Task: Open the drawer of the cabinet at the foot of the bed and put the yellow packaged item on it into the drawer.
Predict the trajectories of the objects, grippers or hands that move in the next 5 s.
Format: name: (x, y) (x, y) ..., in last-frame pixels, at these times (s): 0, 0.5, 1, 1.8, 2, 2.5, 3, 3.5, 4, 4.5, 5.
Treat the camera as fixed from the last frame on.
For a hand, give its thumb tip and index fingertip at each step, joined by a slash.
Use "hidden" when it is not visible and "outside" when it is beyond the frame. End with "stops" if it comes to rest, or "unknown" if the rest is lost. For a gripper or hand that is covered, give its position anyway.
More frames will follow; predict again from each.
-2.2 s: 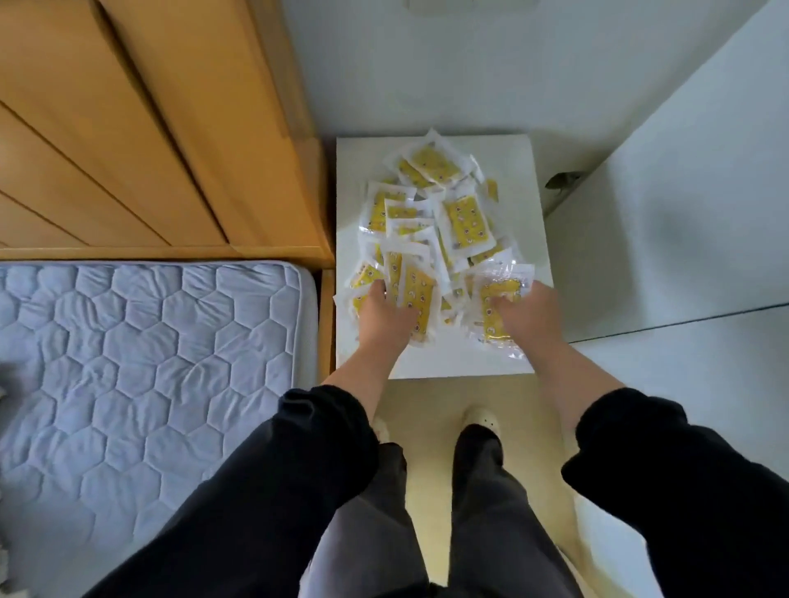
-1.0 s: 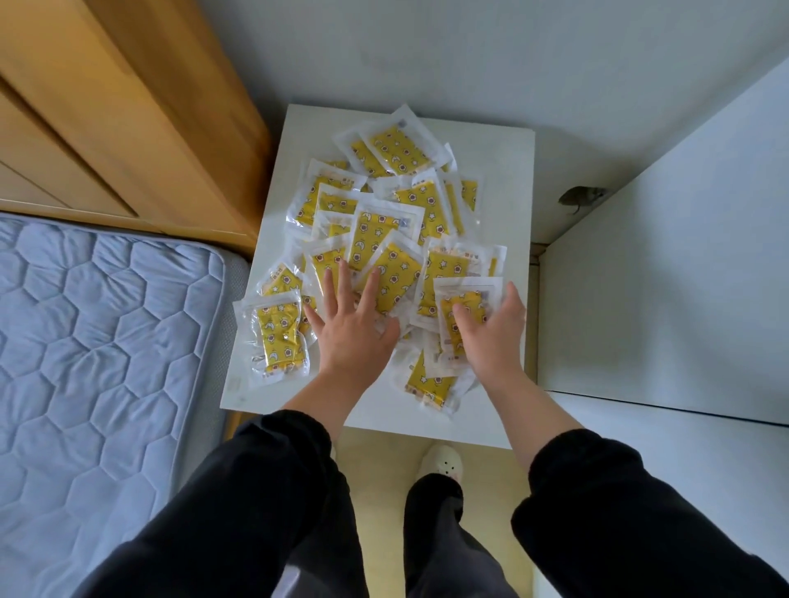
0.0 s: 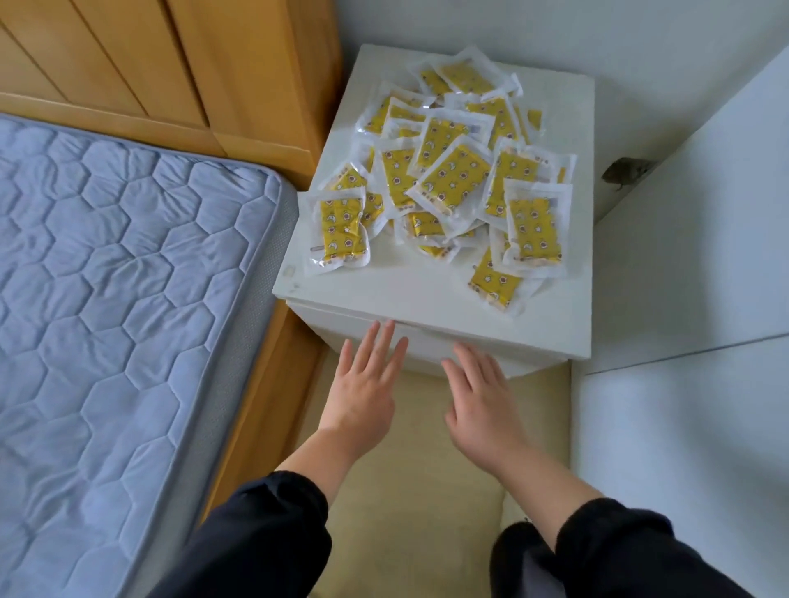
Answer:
white nightstand drawer: (425, 349) (425, 336) (424, 317) (404, 335) (392, 351) (392, 357) (387, 346) (400, 331) stops
yellow packets in clear wrappers: (535, 227) (535, 227) (535, 227) (535, 227) (535, 227) (535, 227) (535, 227) (535, 227) (535, 227) (532, 224) (518, 220)
left hand: (387, 384)/(401, 328) (400, 364)/(404, 321) (425, 354)/(405, 312) (403, 421)/(397, 390) (391, 462)/(386, 459) (379, 508)/(367, 521) (389, 527)/(373, 519) (407, 456)/(418, 443) (435, 326)/(436, 277) (450, 269)/(446, 216) (448, 275)/(442, 220)
right hand: (455, 405)/(449, 364) (459, 376)/(460, 366) (453, 367)/(460, 356) (480, 429)/(450, 410) (464, 468)/(438, 457) (445, 528)/(473, 553) (446, 549)/(464, 548) (487, 457)/(499, 484) (529, 293)/(564, 245) (502, 265)/(541, 207) (540, 254)/(539, 235)

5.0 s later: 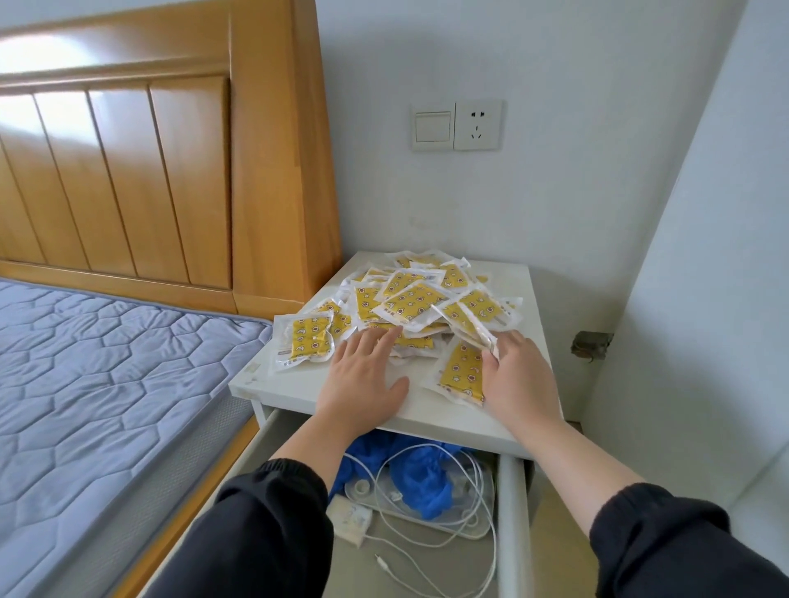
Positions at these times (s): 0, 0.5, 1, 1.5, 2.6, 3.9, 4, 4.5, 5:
yellow packets in clear wrappers: (469, 325) (465, 328) (432, 362) (432, 370) (431, 369) outside outside outside outside
yellow packets in clear wrappers: (485, 307) (485, 307) (485, 307) (522, 335) (522, 327) (378, 584) outside outside outside
left hand: (405, 370)/(397, 317) (373, 345)/(394, 348) (412, 356)/(404, 368) (408, 344)/(407, 347) (405, 342)/(406, 343) (276, 586)/(268, 565) outside/(260, 575) outside/(270, 583) outside
right hand: (489, 344)/(488, 334) (469, 346)/(466, 335) (424, 388)/(432, 355) (530, 334)/(578, 335) (536, 355)/(527, 349) (390, 595)/(399, 573) outside outside outside

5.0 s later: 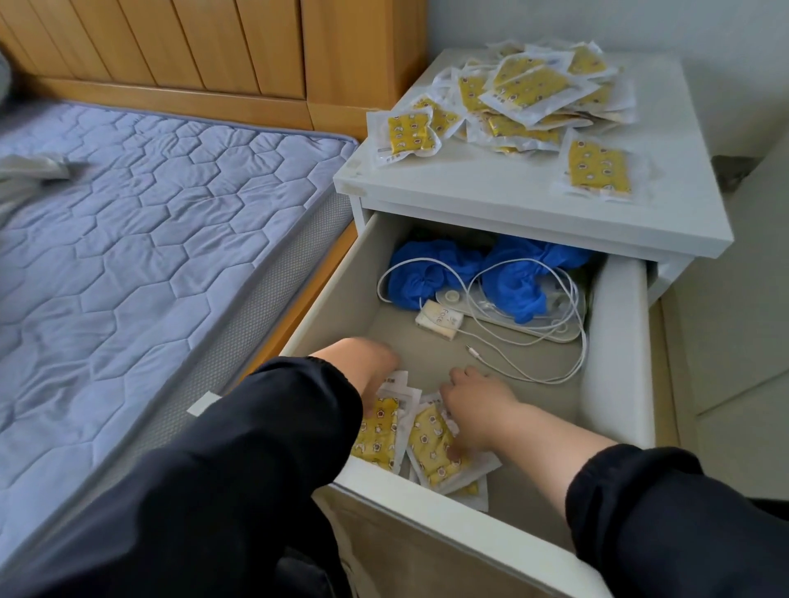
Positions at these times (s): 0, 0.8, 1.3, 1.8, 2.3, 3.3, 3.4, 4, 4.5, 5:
yellow packets in clear wrappers: (377, 429) (365, 430) (358, 427) (358, 426) (359, 429) (359, 401) stops
yellow packets in clear wrappers: (438, 444) (428, 455) (416, 448) (412, 438) (403, 441) (403, 417) stops
yellow packets in clear wrappers: (409, 132) (409, 132) (409, 132) (409, 132) (409, 132) (409, 132) (409, 132) (409, 132) (431, 151) (440, 144)
left hand: (366, 422)/(385, 376) (383, 425)/(398, 391) (376, 418)/(391, 388) (373, 415)/(386, 388) (372, 416)/(378, 386) (457, 246)/(473, 237) (469, 214)/(483, 196) (436, 157)/(422, 144) (437, 144)/(388, 121) (441, 140)/(428, 120)
right hand: (445, 453)/(443, 398) (447, 457)/(456, 398) (449, 439)/(459, 426) (435, 430)/(465, 431) (428, 461)/(448, 459) (542, 255)/(548, 277) (588, 197)/(579, 205) (547, 186)/(595, 131) (547, 181)/(588, 133) (547, 176)/(587, 133)

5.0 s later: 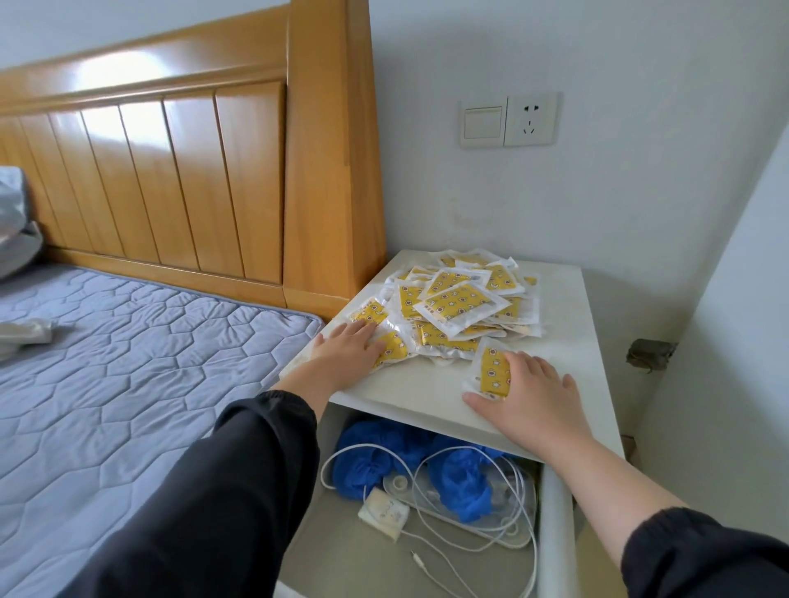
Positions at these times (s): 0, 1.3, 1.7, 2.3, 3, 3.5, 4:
yellow packets in clear wrappers: (382, 340) (389, 356) (391, 354) (389, 361) (375, 357) (360, 381) (386, 474)
yellow packets in clear wrappers: (497, 374) (497, 374) (497, 374) (497, 374) (514, 375) (505, 386) (499, 410)
yellow packet in clear wrapper: (457, 302) (457, 302) (452, 302) (464, 326) hidden hidden hidden
left hand: (381, 339)/(373, 319) (391, 351)/(369, 320) (390, 347)/(370, 331) (390, 350)/(373, 328) (380, 351)/(357, 321) (366, 365)/(344, 357) (388, 456)/(380, 449)
right hand: (463, 387)/(498, 345) (474, 376)/(509, 350) (479, 338)/(463, 286) (502, 322)/(483, 328) (518, 374)/(541, 344) (509, 381)/(544, 360) (499, 404)/(530, 393)

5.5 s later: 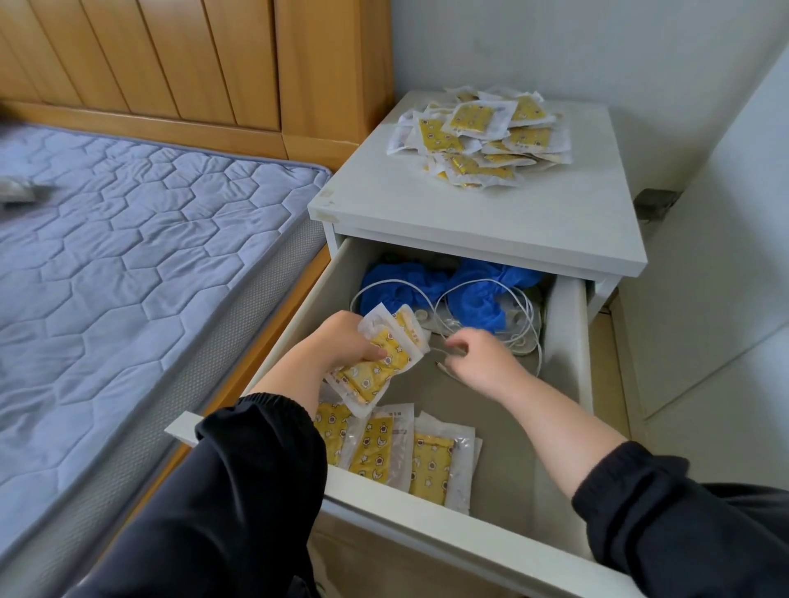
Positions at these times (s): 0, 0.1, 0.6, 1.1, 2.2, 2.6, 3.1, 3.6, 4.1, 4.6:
yellow packets in clear wrappers: (377, 358) (386, 360) (424, 343) (430, 343) (510, 469) (501, 491) (500, 500) (504, 489) hidden hidden
left hand: (387, 351)/(376, 341) (397, 355)/(387, 344) (417, 351)/(415, 338) (408, 341)/(406, 332) (390, 382)/(398, 373) (389, 407)/(400, 388) (390, 443)/(405, 415) (428, 312)/(442, 296) (452, 191)/(451, 148) (466, 165)/(449, 135)
right hand: (447, 356)/(444, 341) (447, 332)/(443, 325) (448, 329)/(462, 342) (459, 321)/(469, 314) (501, 442)/(506, 424) (485, 469)/(482, 408) (482, 485)/(476, 424) (481, 338)/(476, 324) (521, 201)/(556, 160) (538, 167)/(546, 128)

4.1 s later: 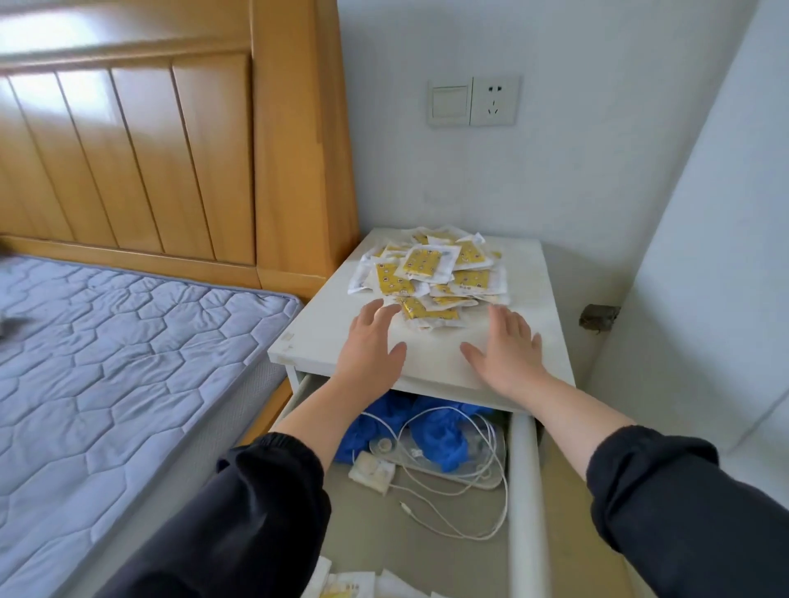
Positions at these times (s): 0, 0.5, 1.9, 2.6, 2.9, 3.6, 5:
yellow packets in clear wrappers: (429, 311) (429, 311) (453, 338) (420, 316) (373, 292) (341, 296) (341, 304)
left hand: (401, 337)/(398, 299) (415, 309)/(400, 281) (440, 338)/(426, 305) (414, 313)/(403, 297) (359, 290)/(363, 289) (332, 303)/(333, 295) (330, 313)/(339, 309)
right hand: (465, 342)/(493, 304) (480, 305)/(484, 272) (451, 327)/(477, 294) (425, 316)/(434, 305) (444, 300)/(447, 284) (408, 286)/(414, 275) (448, 288)/(432, 282)

